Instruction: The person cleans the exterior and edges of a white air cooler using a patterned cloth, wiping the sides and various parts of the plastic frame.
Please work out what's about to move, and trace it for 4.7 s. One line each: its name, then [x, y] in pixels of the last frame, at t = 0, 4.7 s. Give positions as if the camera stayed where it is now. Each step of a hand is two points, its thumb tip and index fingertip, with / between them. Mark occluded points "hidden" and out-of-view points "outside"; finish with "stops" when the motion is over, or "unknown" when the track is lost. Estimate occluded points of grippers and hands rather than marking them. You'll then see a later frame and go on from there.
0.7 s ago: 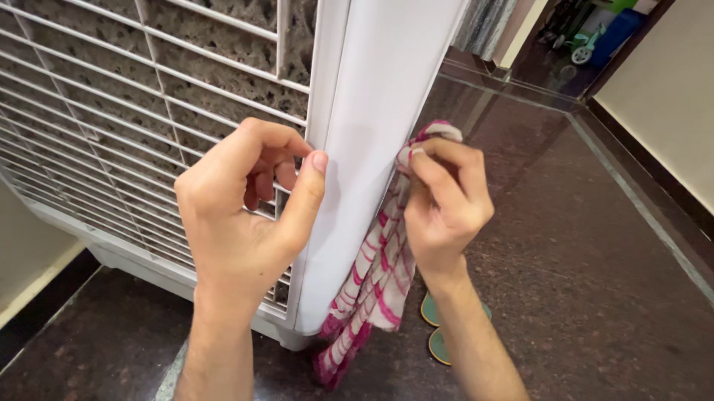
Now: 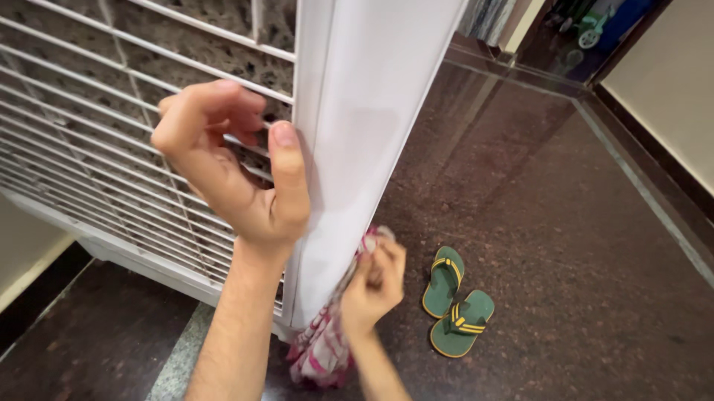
pink and white striped cloth: [326, 329] [343, 365]
right hand: [367, 249]/[369, 242] [371, 317]/[375, 311]

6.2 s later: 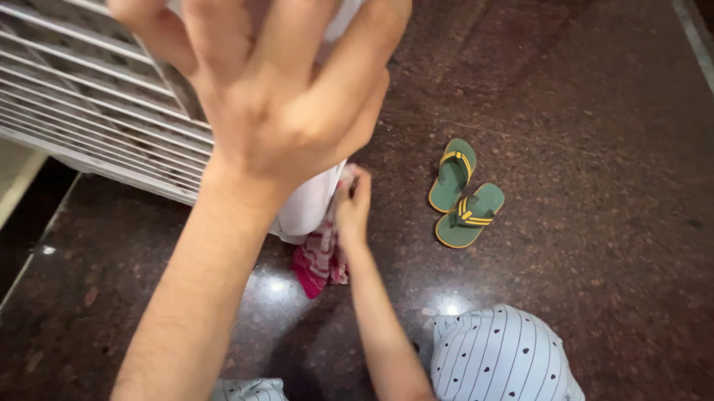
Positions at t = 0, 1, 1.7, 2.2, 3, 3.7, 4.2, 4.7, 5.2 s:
pink and white striped cloth: [321, 254] [374, 179] [348, 154] [334, 170] [321, 170] [339, 178] [354, 180] [371, 177] [373, 187]
white air cooler: [190, 106] [190, 106] outside outside [116, 30] [195, 13] [192, 52] [167, 41] [153, 13]
left hand: [324, 55]/[369, 11] [53, 42]/outside [105, 70]/[54, 26] [78, 70]/outside [54, 56]/outside outside outside outside [155, 105]/[97, 87]
right hand: [343, 181]/[345, 172] [439, 29]/[416, 40] outside outside outside [373, 36]/[358, 33] [391, 63]/[369, 67] [392, 92]/[366, 106] [376, 126]/[368, 112]

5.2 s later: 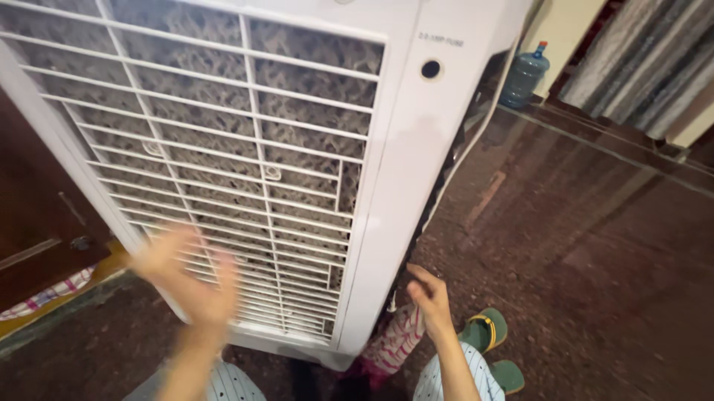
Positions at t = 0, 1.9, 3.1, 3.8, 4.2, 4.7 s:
pink and white striped cloth: [390, 345] [398, 380] [337, 231] [362, 268] [402, 290] [408, 266]
left hand: [218, 249]/[183, 235] [389, 375]/[382, 346] [380, 121]/[369, 50] [357, 124]/[376, 63] [362, 120]/[373, 58] [353, 115]/[368, 53]
right hand: [409, 286]/[407, 268] [417, 317]/[416, 317] outside [449, 8]/outside outside outside

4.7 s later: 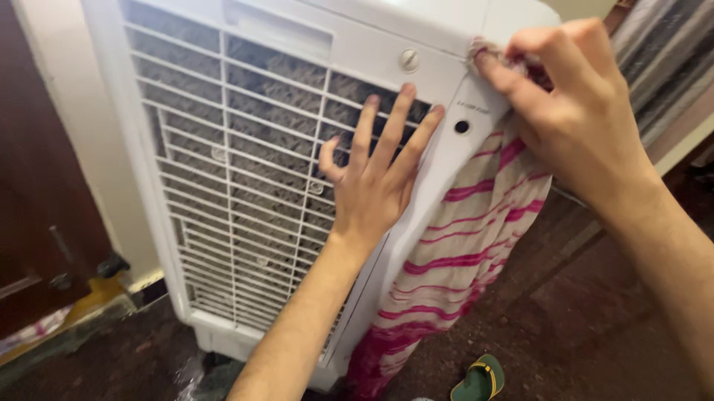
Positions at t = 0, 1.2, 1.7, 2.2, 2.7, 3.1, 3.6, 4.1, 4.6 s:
pink and white striped cloth: [457, 251] [442, 258] [434, 279] [501, 265] [487, 293] [510, 277] [493, 277] [487, 279] [503, 254]
left hand: [414, 148]/[435, 110] [428, 153]/[413, 125] [423, 157]/[405, 131] [432, 154]/[412, 137] [432, 155]/[430, 123] [430, 155]/[423, 126] [431, 153]/[421, 124] [433, 151]/[418, 131] [434, 151]/[411, 141]
right hand: [502, 86]/[479, 58] [455, 129]/[433, 66] [459, 142]/[441, 74] [527, 115]/[521, 85] [483, 157]/[477, 140] [515, 109]/[514, 87] [522, 105]/[514, 74] [512, 118]/[510, 86] [594, 82]/[592, 37]

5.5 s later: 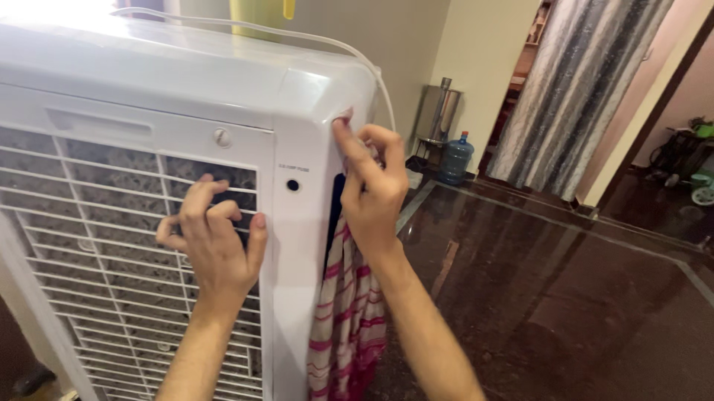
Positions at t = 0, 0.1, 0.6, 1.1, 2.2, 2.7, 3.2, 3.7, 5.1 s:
pink and white striped cloth: [346, 306] [345, 316] [344, 309] [325, 327] [306, 289] [314, 341] [298, 398] [286, 339] [277, 325]
right hand: [355, 164]/[340, 130] [353, 169]/[344, 136] [364, 142]/[356, 114] [322, 161]/[294, 129] [313, 106]/[295, 107] [317, 235]/[308, 239] [316, 323]/[307, 322] [311, 211]/[310, 203] [299, 186]/[283, 168]

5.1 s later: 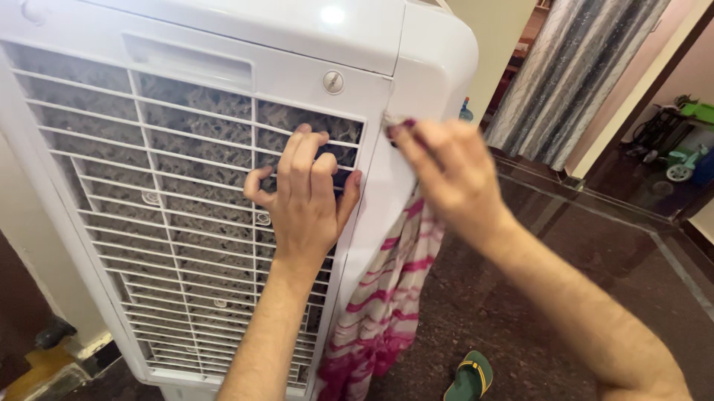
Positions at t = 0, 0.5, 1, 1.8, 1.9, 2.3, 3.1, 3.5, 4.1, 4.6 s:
pink and white striped cloth: [382, 284] [388, 272] [366, 330] [373, 347] [387, 329] [412, 272] [360, 321] [351, 283] [358, 310] [348, 336]
left hand: [356, 170]/[333, 160] [356, 169]/[332, 160] [356, 170]/[331, 162] [355, 170]/[329, 164] [354, 170]/[328, 164] [354, 172]/[327, 164] [344, 169]/[327, 158] [335, 172]/[326, 158] [334, 173]/[328, 161] [329, 178]/[325, 163]
right hand: [402, 139]/[396, 118] [432, 103]/[414, 82] [376, 235]/[370, 228] [392, 265]/[383, 257] [412, 226]/[408, 225] [451, 106]/[445, 99] [379, 147]/[369, 127] [370, 92]/[354, 73] [384, 125]/[367, 105] [361, 211]/[352, 194]

